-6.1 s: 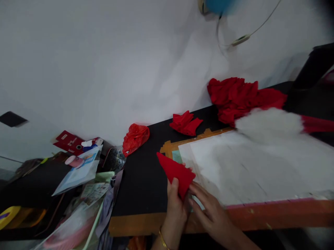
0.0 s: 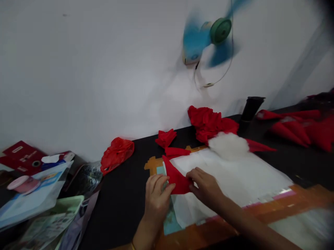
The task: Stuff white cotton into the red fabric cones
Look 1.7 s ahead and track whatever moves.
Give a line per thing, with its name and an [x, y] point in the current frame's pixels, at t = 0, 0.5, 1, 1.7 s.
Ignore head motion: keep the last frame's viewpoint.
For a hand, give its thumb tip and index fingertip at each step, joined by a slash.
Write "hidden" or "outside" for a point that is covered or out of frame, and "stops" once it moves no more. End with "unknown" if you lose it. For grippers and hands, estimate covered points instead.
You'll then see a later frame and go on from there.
flat red fabric cone: [176, 178] [179, 191] [180, 196] [179, 194]
white cotton wad: [229, 145] [229, 145] [217, 146] [207, 163]
left hand: [165, 187]/[173, 187] [173, 197]/[177, 194] [175, 202]/[176, 191] [208, 176]/[206, 163]
right hand: [194, 183]/[187, 182] [191, 194]/[187, 190] [224, 159]/[215, 150] [211, 163]/[206, 155]

